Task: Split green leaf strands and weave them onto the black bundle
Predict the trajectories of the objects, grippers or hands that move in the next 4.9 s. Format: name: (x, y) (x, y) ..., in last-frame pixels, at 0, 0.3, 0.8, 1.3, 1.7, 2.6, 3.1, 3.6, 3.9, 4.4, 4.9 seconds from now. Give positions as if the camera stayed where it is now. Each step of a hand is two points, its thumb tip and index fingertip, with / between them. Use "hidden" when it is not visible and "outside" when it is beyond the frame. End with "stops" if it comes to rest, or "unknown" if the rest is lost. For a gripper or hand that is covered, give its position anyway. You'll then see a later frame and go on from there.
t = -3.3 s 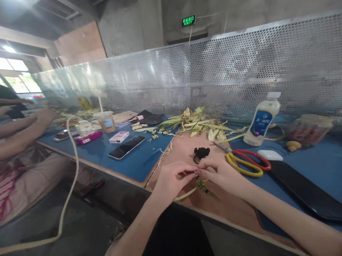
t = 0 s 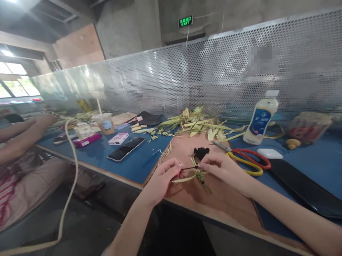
woven green leaf piece with black cord: (199, 175) (199, 174) (198, 174) (199, 170) (198, 145) (191, 162) (193, 168) (194, 165) (193, 163) (195, 162) (194, 165)
left hand: (181, 165)/(178, 176) (182, 166)/(179, 176) (183, 164)/(180, 174) (184, 161)/(180, 171) (184, 127)/(184, 134) (195, 134)/(188, 139) (190, 172)/(187, 168) (188, 167)/(189, 167) (188, 165)/(188, 165) (193, 158)/(195, 157) (190, 159)/(196, 161)
right hand: (201, 165)/(202, 172) (203, 164)/(203, 169) (204, 163)/(207, 169) (208, 158)/(205, 163) (212, 136)/(212, 143) (200, 169)/(191, 166) (203, 172)/(199, 174) (205, 168)/(203, 169) (205, 168)/(203, 169) (207, 168)/(202, 169) (205, 166)/(200, 169)

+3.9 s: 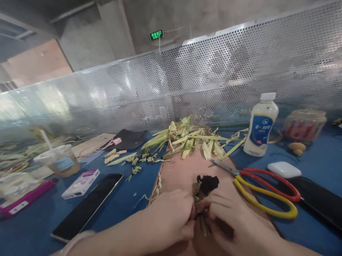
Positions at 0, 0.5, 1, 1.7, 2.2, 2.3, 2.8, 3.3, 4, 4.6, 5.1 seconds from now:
woven green leaf piece with black cord: (199, 211) (201, 210) (201, 218) (203, 226) (202, 224) (203, 225) (204, 226) (206, 225) (205, 223) (203, 225) (206, 227)
left hand: (192, 222)/(192, 220) (199, 213)/(200, 206) (195, 219)/(204, 216) (203, 212)/(198, 210) (206, 212)/(202, 215) (206, 215)/(203, 217) (205, 213)/(205, 214) (201, 226)/(205, 228) (204, 220)/(198, 227) (205, 221)/(205, 222) (208, 228)/(205, 221)
right hand: (219, 223)/(219, 232) (222, 222)/(217, 230) (218, 219)/(214, 230) (222, 228)/(222, 239) (219, 223)/(210, 226) (218, 222)/(209, 223) (216, 221)/(208, 222) unknown

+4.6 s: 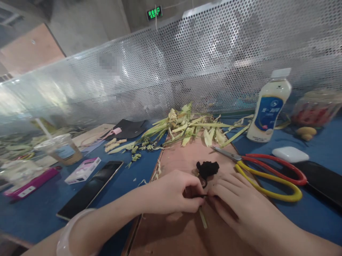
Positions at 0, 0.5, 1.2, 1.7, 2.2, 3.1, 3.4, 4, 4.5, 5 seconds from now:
woven green leaf piece with black cord: (201, 208) (205, 209) (204, 207) (205, 211) (204, 206) (206, 200) stops
left hand: (203, 204)/(203, 205) (206, 210)/(203, 204) (206, 208)/(212, 195) (206, 210)/(212, 207) (206, 196)/(205, 197) (204, 186)/(204, 190) (205, 190)/(205, 195) (207, 192)/(206, 194) stops
right hand: (216, 195)/(214, 203) (216, 198)/(215, 207) (216, 202)/(212, 207) (215, 200)/(214, 205) (215, 197)/(213, 205) (207, 192)/(212, 196) (208, 194)/(212, 203) (211, 192)/(214, 201) (209, 190)/(216, 198) (207, 194)/(215, 198)

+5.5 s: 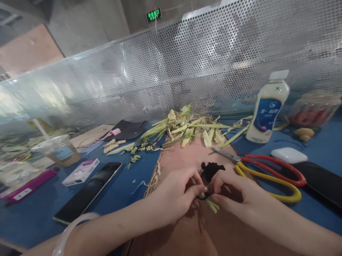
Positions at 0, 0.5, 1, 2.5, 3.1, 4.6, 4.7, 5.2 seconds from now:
woven green leaf piece with black cord: (206, 198) (202, 195) (203, 197) (199, 201) (204, 202) (201, 196) stops
left hand: (204, 187)/(203, 191) (200, 183)/(198, 188) (203, 187)/(200, 189) (199, 213)/(205, 200) (205, 210)/(202, 203) (209, 200)/(216, 191) stops
right hand: (215, 196)/(218, 199) (231, 200)/(227, 202) (235, 202)/(232, 204) (218, 207)/(221, 211) (223, 206)/(222, 211) (214, 196)/(204, 196) (214, 196)/(205, 196) (214, 195)/(203, 192)

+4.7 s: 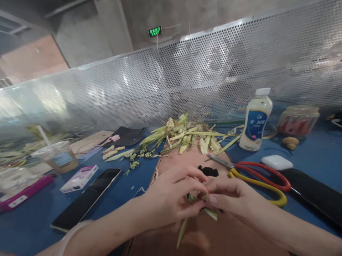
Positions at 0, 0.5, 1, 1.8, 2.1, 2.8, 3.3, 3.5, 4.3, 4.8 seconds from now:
woven green leaf piece with black cord: (196, 198) (197, 200) (197, 207) (198, 203) (201, 204) (201, 204) (198, 206) (197, 203) (198, 203) (195, 204)
left hand: (203, 203)/(208, 196) (204, 201)/(209, 195) (209, 213)/(215, 205) (201, 194)/(204, 189) (203, 201)/(210, 194) (200, 198)/(207, 189) (198, 192)/(206, 186) (199, 189)/(204, 183) (199, 203)/(203, 191) (196, 206)/(194, 200)
right hand: (208, 199)/(200, 200) (207, 198)/(198, 196) (210, 210)/(204, 204) (209, 186)/(206, 194) (210, 194)/(209, 198) (207, 189)/(204, 193) (205, 187)/(203, 193) (208, 182)/(201, 188) (210, 180)/(209, 186) (210, 187)/(209, 193)

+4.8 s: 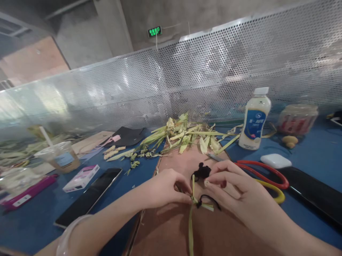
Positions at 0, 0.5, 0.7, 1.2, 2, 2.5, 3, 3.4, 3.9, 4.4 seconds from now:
woven green leaf piece with black cord: (194, 201) (198, 178) (201, 177) (205, 181) stops
left hand: (195, 204)/(194, 198) (200, 185)/(198, 174) (205, 186)/(204, 174) (207, 189)/(207, 183) (205, 186)/(199, 185) (203, 178)/(202, 177) (204, 178)/(202, 177) (203, 178)/(203, 178) (204, 183)/(201, 180) (206, 186)/(199, 180)
right hand: (209, 185)/(208, 191) (212, 188)/(208, 191) (213, 186)/(210, 187) (213, 185)/(210, 188) (207, 185)/(212, 189) (209, 183)/(205, 185) (210, 181)/(209, 182) (213, 180)/(212, 180) (217, 183)/(212, 186) (212, 182)/(210, 183)

